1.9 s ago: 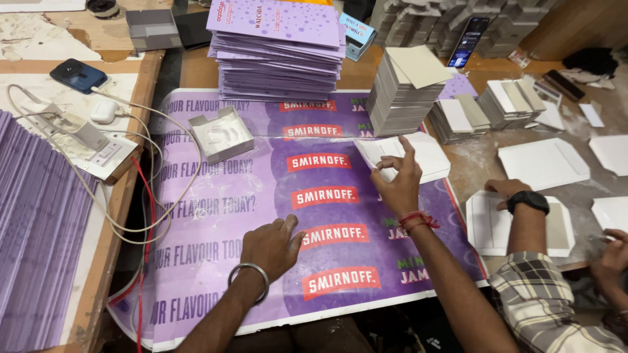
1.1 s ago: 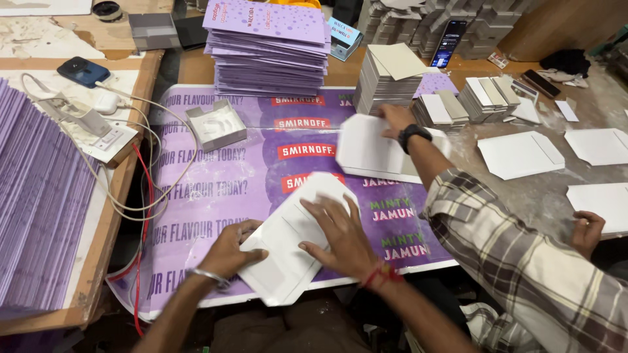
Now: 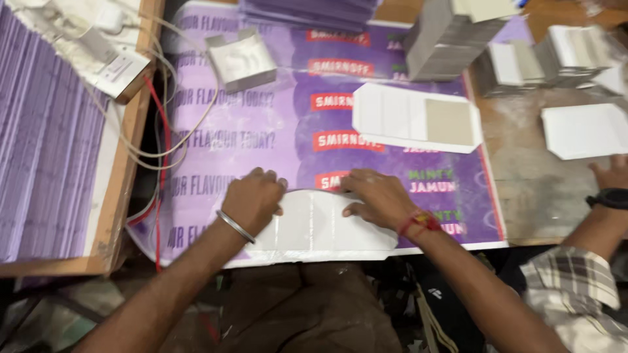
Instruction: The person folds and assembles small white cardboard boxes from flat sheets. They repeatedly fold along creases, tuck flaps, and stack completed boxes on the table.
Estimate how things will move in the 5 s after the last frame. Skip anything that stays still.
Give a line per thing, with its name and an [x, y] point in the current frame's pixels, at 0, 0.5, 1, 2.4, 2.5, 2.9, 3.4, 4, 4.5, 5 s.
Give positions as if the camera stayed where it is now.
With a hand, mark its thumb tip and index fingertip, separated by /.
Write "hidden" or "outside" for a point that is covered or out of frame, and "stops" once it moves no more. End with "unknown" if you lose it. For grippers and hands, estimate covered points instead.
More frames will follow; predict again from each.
white and purple cardboard box sheet: [319, 224] [302, 236] [318, 239] [338, 191] [343, 196] [320, 228] [313, 236] [312, 239] [315, 226] [313, 225]
left hand: [277, 209]/[277, 196] [348, 245]/[317, 200] [337, 245]/[298, 202] [303, 266]/[262, 220] [300, 246]/[285, 213] [279, 223]/[277, 203] [306, 236]/[282, 208] [359, 248]/[320, 205] [319, 275]/[297, 242] [319, 263]/[283, 217]
right hand: [344, 214]/[343, 192] [340, 219]/[334, 210] [343, 220]/[340, 214] [354, 231]/[358, 200] [367, 226]/[375, 190] [347, 221]/[339, 181] [340, 226]/[337, 208] [345, 229]/[342, 212] [346, 236]/[344, 211] [352, 239]/[334, 221]

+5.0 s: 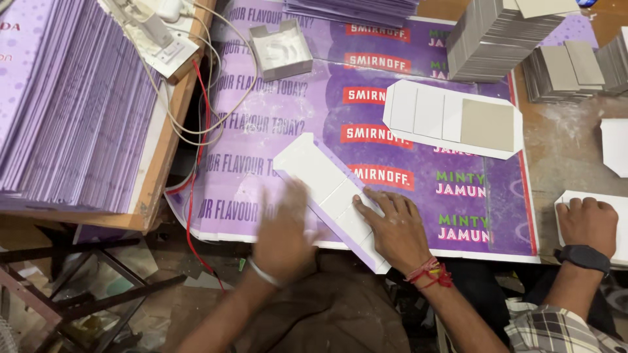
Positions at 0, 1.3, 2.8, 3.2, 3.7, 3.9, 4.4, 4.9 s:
white and purple cardboard box sheet: [336, 202] [332, 213] [326, 232] [326, 237] [327, 226] [328, 227] [358, 183] [354, 198]
left hand: [336, 237]/[307, 189] [299, 162]/[311, 105] [309, 185]/[302, 159] [316, 186]/[308, 172] [312, 190]/[292, 164] [310, 254]/[288, 224] [341, 182]/[346, 143] [344, 181]/[342, 143]
right hand: [373, 221]/[356, 201] [351, 170]/[357, 145] [342, 181]/[349, 154] [343, 179]/[348, 167] [346, 166]/[351, 161] [348, 166]/[352, 159] [406, 228]/[409, 222] [367, 209]/[368, 203]

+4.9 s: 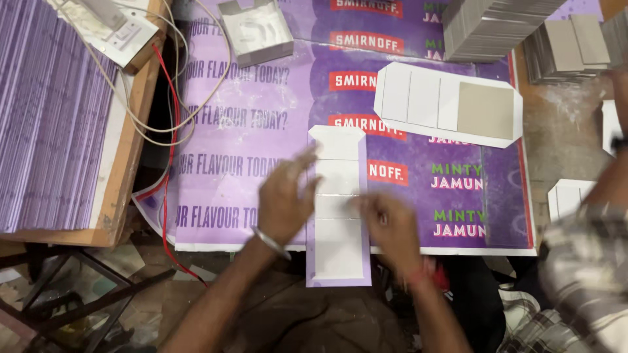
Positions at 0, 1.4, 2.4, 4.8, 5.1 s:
white and purple cardboard box sheet: [338, 206] [336, 211] [330, 228] hidden hidden
left hand: [326, 188]/[321, 148] [319, 161]/[293, 120] [348, 192]/[328, 137] [320, 176]/[305, 149] [323, 176]/[308, 150]
right hand: [353, 217]/[353, 209] [349, 166]/[369, 122] [340, 166]/[341, 155] outside unknown

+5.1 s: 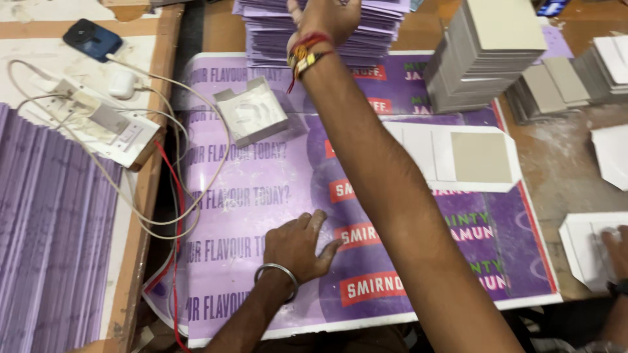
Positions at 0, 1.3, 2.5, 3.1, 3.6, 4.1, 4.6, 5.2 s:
white and purple box sheet with grey panel: [444, 158] [448, 166] [366, 350] [347, 306] [342, 265] [339, 283] [345, 291] [341, 288]
left hand: [338, 242]/[320, 215] [340, 246]/[325, 228] [332, 333]/[308, 297] [314, 296]/[306, 268] [297, 255]/[300, 232] [327, 286]/[302, 262] [352, 303]/[292, 258] [344, 313]/[291, 266]

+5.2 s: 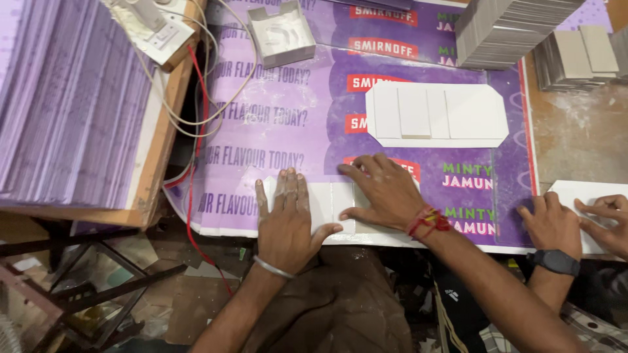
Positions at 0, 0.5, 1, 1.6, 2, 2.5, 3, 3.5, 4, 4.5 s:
white and purple box sheet with grey panel: [339, 209] [330, 167] [322, 201] [331, 200] [336, 203] [343, 223] [331, 230] [330, 226] [331, 230] [328, 235]
left hand: [338, 226]/[296, 178] [311, 231]/[274, 189] [295, 194]/[295, 171] [331, 211]/[307, 176] [332, 205]/[289, 166] [330, 230]/[324, 197] [310, 188]/[313, 126] [308, 184]/[313, 119] [307, 176]/[339, 130] [320, 183]/[293, 135]
right hand: [342, 216]/[348, 171] [358, 188]/[357, 168] [363, 191]/[361, 153] [374, 190]/[359, 178] [363, 200]/[363, 180] [373, 236]/[377, 229] [352, 183]/[364, 160] [348, 183]/[362, 160] [351, 185]/[369, 165] [351, 189]/[379, 157]

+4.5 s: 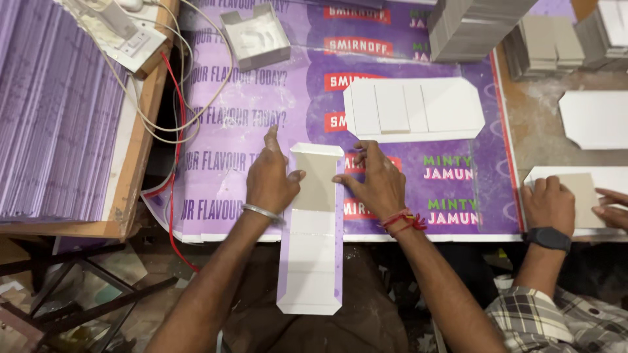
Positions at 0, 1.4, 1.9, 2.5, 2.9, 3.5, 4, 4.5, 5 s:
white and purple box sheet with grey panel: [313, 227] [316, 245] [333, 212] [316, 220] [315, 214] [306, 212] [309, 221] [307, 234] [310, 234]
left hand: [302, 176]/[271, 130] [299, 219]/[273, 190] [274, 227]/[290, 191] [316, 199]/[305, 153] [293, 178]/[277, 116] [297, 169]/[279, 113] [288, 179]/[286, 154] [290, 182]/[290, 168] [301, 197]/[272, 159]
right hand: [333, 180]/[359, 146] [331, 182]/[331, 173] [385, 178]/[383, 174] [347, 280]/[365, 295] [332, 162]/[342, 148] [330, 164]/[342, 152] [315, 170]/[322, 136] [311, 176]/[321, 169] [320, 189]/[320, 165]

